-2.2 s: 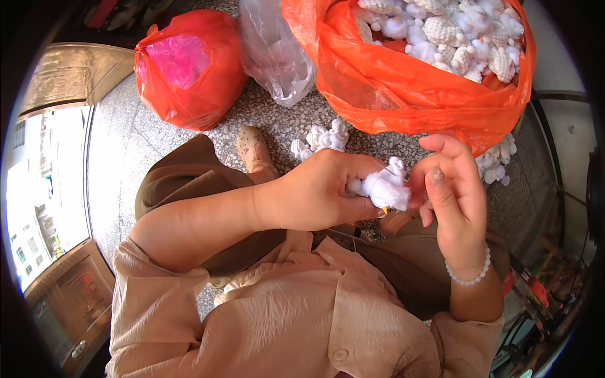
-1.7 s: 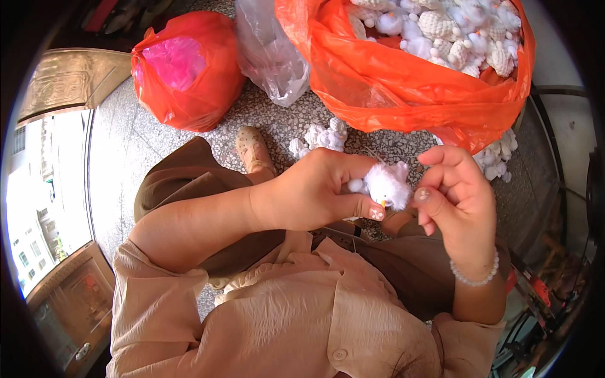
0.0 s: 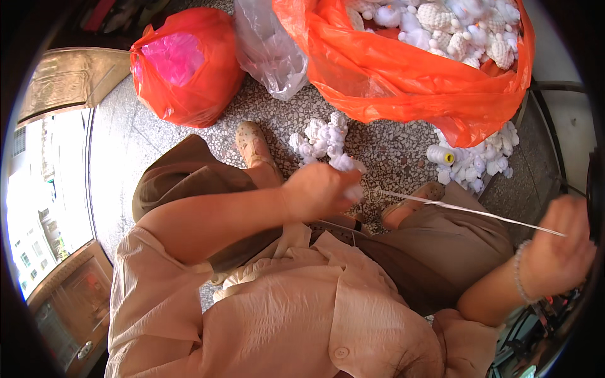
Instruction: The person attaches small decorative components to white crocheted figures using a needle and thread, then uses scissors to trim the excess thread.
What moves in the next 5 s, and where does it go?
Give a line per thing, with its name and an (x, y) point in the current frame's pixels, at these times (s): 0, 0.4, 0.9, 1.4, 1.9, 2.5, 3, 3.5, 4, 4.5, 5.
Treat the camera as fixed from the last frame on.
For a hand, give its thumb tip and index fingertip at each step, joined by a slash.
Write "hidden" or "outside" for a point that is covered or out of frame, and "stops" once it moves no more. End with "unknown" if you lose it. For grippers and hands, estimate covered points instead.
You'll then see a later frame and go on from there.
sewing needle with white thread: (565, 234) (583, 232) (562, 122) (551, 116) (456, 134) (411, 181) (415, 170) (411, 170) (407, 174) (410, 178) (415, 176)
white crocheted figure: (349, 174) (348, 161) (374, 171) (374, 171) hidden hidden hidden hidden hidden hidden hidden
white crocheted figure: hidden hidden hidden (478, 27) (401, 139) (371, 133) (380, 164) (377, 169) (377, 173) (374, 169) (374, 163)
left hand: (352, 214)/(356, 195) (334, 176)/(343, 151) (434, 14)/(422, 6) (467, 31)/outside (405, 190)/(402, 121) (392, 150)/(391, 122) (389, 214)/(397, 129) (384, 210)/(401, 137) (386, 212)/(402, 143) (388, 222)/(398, 147) (385, 213)/(389, 139)

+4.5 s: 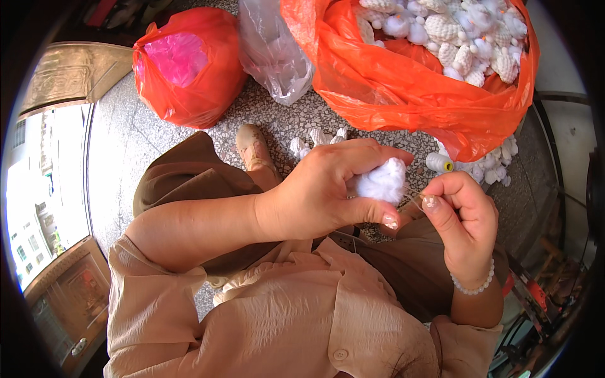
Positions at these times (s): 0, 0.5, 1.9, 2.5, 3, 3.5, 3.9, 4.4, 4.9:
sewing needle with white thread: (414, 191) (419, 189) (423, 157) (424, 167) (513, 203) (569, 283) (571, 176) (509, 148) (453, 181)
white crocheted figure: (381, 182) (380, 176) (400, 174) (398, 180) (391, 216) (350, 170) (393, 164) (393, 164) hidden
white crocheted figure: hidden hidden hidden hidden hidden hidden hidden (452, 106) (422, 162)
left hand: (392, 233)/(403, 160) (389, 224)/(395, 152) (394, 202)/(404, 143) (388, 204)/(406, 164) (365, 214)/(393, 197) (331, 182)/(340, 165) (402, 15)/(399, 3) (437, 130)/(436, 80) (414, 159)/(430, 133)
right hand: (429, 195)/(427, 196) (439, 197)/(440, 199) (453, 166)/(431, 144) (419, 184)/(422, 157) (549, 214)/(529, 192) unknown

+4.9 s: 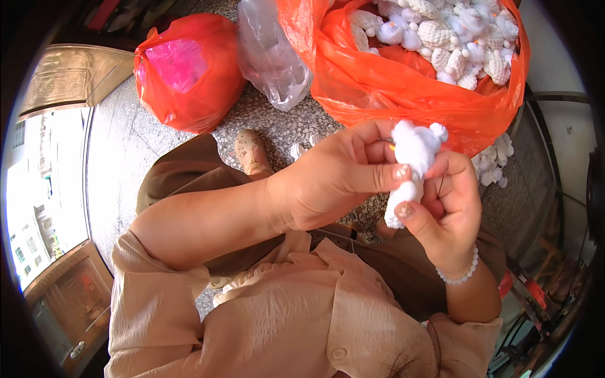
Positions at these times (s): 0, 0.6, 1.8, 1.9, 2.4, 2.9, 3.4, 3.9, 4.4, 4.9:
sewing needle with white thread: (442, 180) (419, 179) (411, 213) (402, 204) (425, 178) (421, 181) (411, 187) (396, 182) (479, 195) (545, 291)
white crocheted figure: (412, 163) (385, 176) (384, 182) (379, 166) (381, 171) (381, 175) (384, 185) (386, 190) (396, 201) (346, 168)
left hand: (403, 160)/(420, 136) (366, 184)/(368, 154) (372, 189)/(376, 163) (369, 178)/(371, 148) (373, 185)/(371, 147) (372, 187)/(370, 152) (369, 197)/(373, 164) (368, 205)/(376, 175) (381, 218)/(390, 191) (330, 184)/(329, 169)
right hand: (403, 207)/(426, 169) (441, 188)/(445, 186) (402, 269)/(414, 248) (391, 266)/(408, 240) (445, 181)/(447, 183) (440, 181)/(442, 184) (424, 185)/(419, 196) (414, 181)/(411, 153) (468, 190)/(453, 181) unknown

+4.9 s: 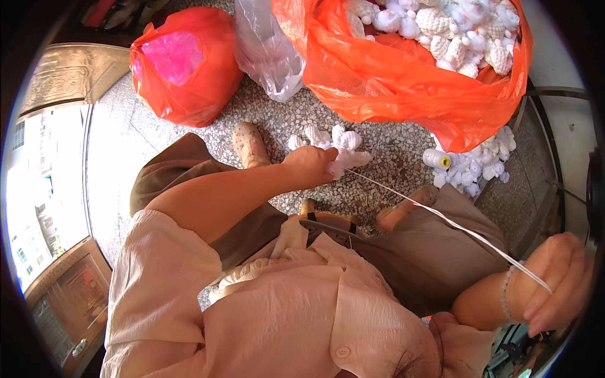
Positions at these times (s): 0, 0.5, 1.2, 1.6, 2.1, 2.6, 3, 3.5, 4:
sewing needle with white thread: (551, 291) (548, 215) (499, 146) (467, 117) (438, 182) (417, 178) (418, 180) (413, 181) (391, 183)
white crocheted figure: (346, 161) (373, 154) (373, 154) (373, 154) hidden hidden hidden hidden hidden
white crocheted figure: hidden hidden hidden (429, 18) (393, 175) (383, 171) (383, 177) (382, 177) (383, 191)
left hand: (329, 176)/(329, 161) (373, 40)/(374, 35) (383, 38)/(394, 23) (421, 38)/(417, 19) (379, 192)/(398, 147) (365, 184)/(384, 147) (352, 181)/(380, 148) (352, 182)/(379, 152) (354, 194)/(385, 170)

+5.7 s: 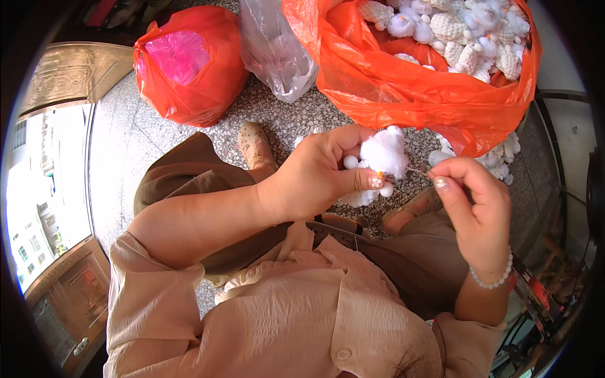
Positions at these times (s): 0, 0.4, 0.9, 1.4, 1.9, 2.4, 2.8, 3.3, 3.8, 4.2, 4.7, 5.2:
sewing needle with white thread: (417, 171) (427, 176) (425, 182) (402, 177) (423, 163) (405, 168) (402, 162) (410, 179) (419, 191) (471, 224) (547, 305) (583, 214)
white crocheted figure: (380, 161) (389, 168) (388, 173) (391, 185) (396, 173) (382, 191) (381, 188) (387, 190) (388, 192) (388, 202) (351, 163) (387, 158)
left hand: (383, 188)/(387, 153) (384, 196)/(392, 154) (379, 196)/(391, 156) (370, 203)/(393, 182) (393, 188)/(401, 149) (385, 168)/(386, 167) (378, 186)/(390, 170) (383, 197)/(391, 174) (382, 206)/(393, 180) (382, 215)/(390, 196) (338, 168)/(337, 154) (409, 38)/(410, 29)
right hand: (438, 177)/(435, 173) (455, 190)/(449, 186) (449, 192)/(444, 191) (430, 190)/(422, 195) (428, 170)/(420, 167) (401, 186)/(400, 180) (402, 185)/(402, 180) (398, 196)/(415, 163) (404, 195)/(420, 186) (472, 243)/(469, 223) unknown

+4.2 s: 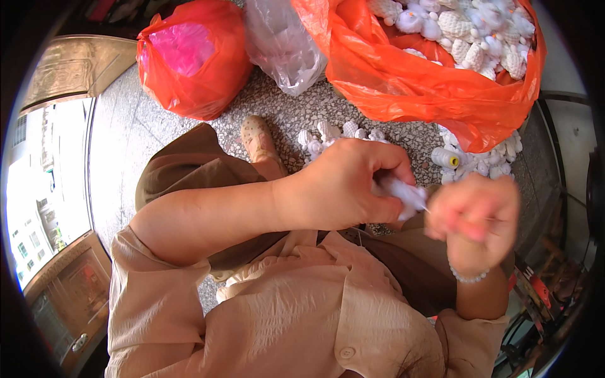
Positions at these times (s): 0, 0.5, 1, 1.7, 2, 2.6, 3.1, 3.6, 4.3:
sewing needle with white thread: (487, 219) (555, 304) hidden (531, 144) (488, 158) (449, 170) (446, 175) (441, 171) (425, 156)
white crocheted figure: (403, 195) (360, 157) (407, 148) hidden hidden hidden hidden hidden hidden
white crocheted figure: hidden hidden hidden (496, 119) (441, 155) (418, 162) (418, 172) (418, 185) (410, 164)
left hand: (394, 209)/(402, 190) (346, 162)/(346, 148) (425, 34)/(425, 25) (467, 132)/(459, 101) (436, 184)/(442, 131) (399, 186)/(417, 135) (401, 181)/(414, 147) (400, 197)/(412, 170) (408, 202)/(412, 139)

